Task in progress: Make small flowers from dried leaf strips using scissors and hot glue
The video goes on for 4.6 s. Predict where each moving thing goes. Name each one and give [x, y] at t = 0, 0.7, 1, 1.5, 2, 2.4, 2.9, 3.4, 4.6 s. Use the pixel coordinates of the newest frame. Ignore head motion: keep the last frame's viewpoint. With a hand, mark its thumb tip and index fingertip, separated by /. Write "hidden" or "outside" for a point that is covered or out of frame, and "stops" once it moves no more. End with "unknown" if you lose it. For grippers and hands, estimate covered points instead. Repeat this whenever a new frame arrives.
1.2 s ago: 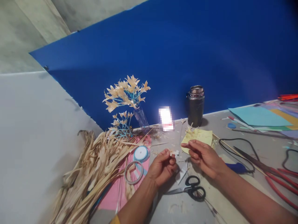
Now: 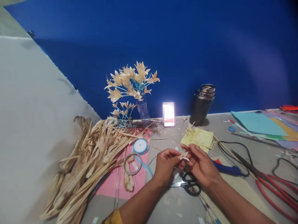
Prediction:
small dried-leaf flower: [183, 157] [171, 145] [173, 146] [174, 146] [172, 146] [171, 144] stops
left hand: [185, 157]/[180, 156] [175, 150]/[170, 151] [176, 151]/[172, 150] [174, 148]/[171, 154] [170, 150]/[172, 153] [170, 149]/[171, 152] [173, 149]/[166, 152] [174, 152]/[166, 149] [169, 147]/[169, 148]
right hand: [189, 145]/[190, 150] [182, 148]/[185, 155] [182, 148]/[184, 156] [181, 149]/[182, 156] [178, 154]/[176, 153] [177, 159]/[174, 152] [181, 162]/[174, 153] [183, 164]/[175, 154] [172, 169]/[170, 151]

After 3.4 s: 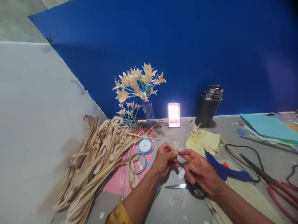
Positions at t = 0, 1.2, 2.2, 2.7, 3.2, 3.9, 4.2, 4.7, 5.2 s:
small dried-leaf flower: [176, 148] [176, 146] [177, 144] [176, 145] [178, 147] [187, 161] [187, 164] [188, 158] [187, 157]
left hand: [180, 153]/[171, 150] [175, 148]/[174, 149] [177, 150]/[179, 152] [173, 150]/[176, 153] [177, 148]/[175, 151] [188, 165]/[186, 165] [190, 169]/[187, 164] [188, 159]/[185, 159] [190, 162]/[188, 154]
right hand: [190, 166]/[181, 155] [178, 170]/[175, 152] [180, 174]/[176, 148] [176, 177]/[173, 151] [183, 158]/[181, 157] [187, 164]/[189, 165] [187, 165]/[187, 166] [186, 163]/[185, 150] [188, 156]/[189, 156]

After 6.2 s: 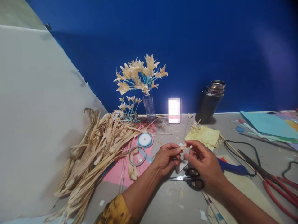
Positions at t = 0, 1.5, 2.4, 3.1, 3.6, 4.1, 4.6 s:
left hand: [183, 150]/[179, 149] [184, 152]/[179, 149] [186, 154]/[185, 153] [184, 153]/[182, 152] [184, 153]/[180, 150] [183, 152]/[183, 150] [183, 151]/[180, 149]
right hand: [184, 153]/[184, 144] [187, 151]/[185, 156] [188, 148]/[187, 152] [190, 148]/[187, 150] [182, 151]/[183, 154] [185, 150]/[187, 154] [186, 152]/[186, 151]

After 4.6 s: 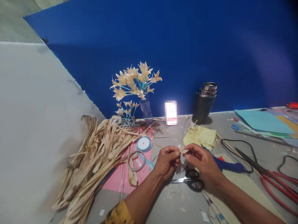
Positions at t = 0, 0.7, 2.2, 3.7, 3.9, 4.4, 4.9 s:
small dried-leaf flower: [183, 152] [183, 155] [180, 156] [182, 157] [183, 158] [185, 163] [180, 155]
left hand: [181, 153]/[178, 151] [183, 158]/[179, 157] [181, 157]/[170, 154] [184, 156]/[181, 156] [185, 159]/[181, 157] [188, 162]/[185, 162] [181, 154]/[178, 153]
right hand: [184, 154]/[184, 152] [185, 155]/[184, 160] [183, 158]/[183, 162] [185, 154]/[184, 158] [187, 156]/[185, 158] [186, 156]/[188, 164] [183, 156]/[186, 163]

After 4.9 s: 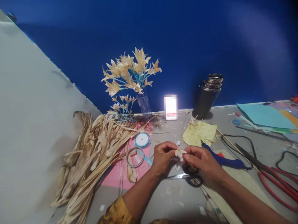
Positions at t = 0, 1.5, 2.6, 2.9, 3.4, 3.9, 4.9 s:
left hand: [180, 152]/[178, 151] [183, 155]/[180, 153] [183, 155]/[176, 152] [185, 157]/[178, 154] [184, 156]/[177, 152] [184, 155]/[177, 152] [188, 159]/[182, 151]
right hand: [183, 155]/[185, 161] [185, 149]/[188, 157] [184, 151]/[183, 154] [183, 153]/[182, 156] [184, 154]/[184, 158] [184, 155]/[184, 157] [186, 151]/[186, 152]

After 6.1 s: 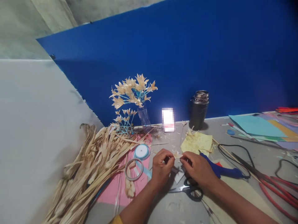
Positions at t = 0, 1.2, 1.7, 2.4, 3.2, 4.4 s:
small dried-leaf flower: [177, 156] [134, 142] [150, 177] [147, 178] [145, 195] [103, 182]
left hand: [172, 158]/[174, 161] [143, 149]/[136, 149] [154, 178]/[150, 181] [154, 186]/[147, 189] [149, 199]/[146, 205] [106, 187]/[103, 191]
right hand: [182, 159]/[182, 163] [182, 160]/[181, 162] [176, 176]/[174, 180] [216, 204]/[225, 215] [200, 173]/[208, 185] [163, 209]/[166, 215]

